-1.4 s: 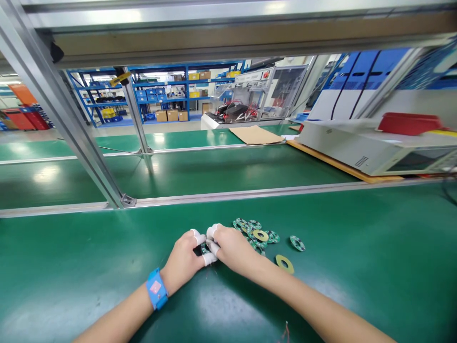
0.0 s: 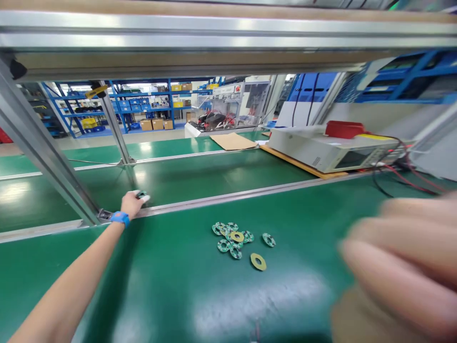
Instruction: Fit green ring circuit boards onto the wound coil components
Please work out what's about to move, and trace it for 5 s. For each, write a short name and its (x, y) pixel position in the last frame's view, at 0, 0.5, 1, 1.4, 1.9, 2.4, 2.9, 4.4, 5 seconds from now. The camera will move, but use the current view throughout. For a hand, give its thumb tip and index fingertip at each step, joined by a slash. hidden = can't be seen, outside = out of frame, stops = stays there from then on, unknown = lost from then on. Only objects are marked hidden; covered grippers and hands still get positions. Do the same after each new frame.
wound coil with green ring board: (141, 196) outside stops
wound copper coil with wire leads: hidden hidden (175, 296) (185, 261) (181, 261) (181, 262) (182, 265) (179, 259) (176, 259)
green ring circuit board: hidden hidden hidden hidden hidden hidden hidden (197, 225) (183, 245)
left hand: (150, 201)/(148, 204) (161, 292)/(167, 275) (188, 303)/(193, 287) (187, 275)/(188, 262) (182, 272)/(187, 255) (172, 254)/(177, 255) (175, 260)/(179, 261) (177, 251)/(176, 243) (175, 245)/(174, 259)

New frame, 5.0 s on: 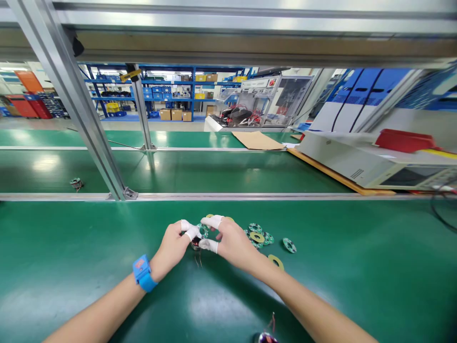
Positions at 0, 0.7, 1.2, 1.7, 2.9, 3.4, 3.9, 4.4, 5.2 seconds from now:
wound copper coil with wire leads: (196, 242) (194, 242) (195, 243) (196, 243) (199, 241) (198, 244) (197, 241) (207, 242) (210, 243)
green ring circuit board: (204, 231) (194, 233) (190, 233) (190, 241) (199, 238) (199, 242) (196, 238) (211, 238) (214, 240)
left hand: (197, 229)/(194, 241) (203, 250)/(193, 242) (202, 248)/(191, 243) (204, 248)/(191, 242) (203, 249)/(203, 235) (206, 249)/(203, 241) (206, 249)/(203, 242) (191, 250)/(200, 254) (189, 248)/(202, 250)
right hand: (200, 241)/(199, 226) (198, 246)/(197, 236) (203, 246)/(197, 235) (203, 242)/(197, 232) (207, 231)/(203, 236) (206, 237)/(205, 241) (207, 237)/(204, 242) (208, 251)/(196, 237) (215, 246)/(204, 241)

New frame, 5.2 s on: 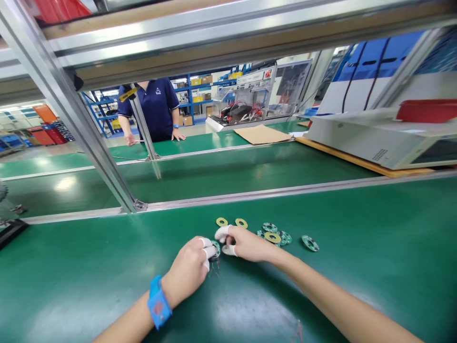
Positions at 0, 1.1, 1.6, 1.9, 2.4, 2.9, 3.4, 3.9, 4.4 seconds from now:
wound copper coil with wire leads: (215, 252) (215, 253) (163, 191) (124, 205) stops
green ring circuit board: (215, 249) (215, 250) (162, 188) (123, 202) stops
wound copper coil with wire leads: hidden hidden hidden hidden (199, 251) (199, 251) (200, 252) (209, 256) (212, 256)
left hand: (201, 256)/(215, 257) (217, 256)/(215, 244) (176, 190)/(170, 184) (200, 251)/(205, 231) (207, 269)/(208, 235) (202, 263)/(210, 247) (201, 248)/(199, 247) (210, 255)/(209, 253) (209, 253)/(213, 250)

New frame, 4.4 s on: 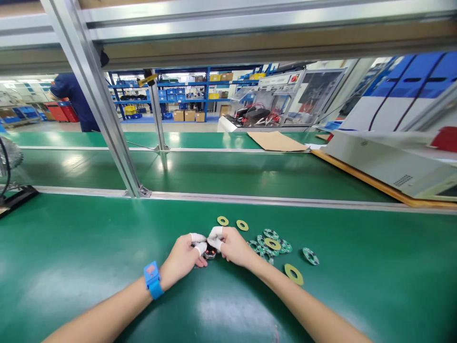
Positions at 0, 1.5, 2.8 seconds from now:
green ring board with yellow back: (223, 221) (215, 227) (212, 249)
left hand: (207, 247)/(211, 245) (212, 250)/(211, 238) (218, 265)/(207, 250)
right hand: (209, 241)/(211, 247) (221, 223)/(212, 219) (214, 258)/(207, 247)

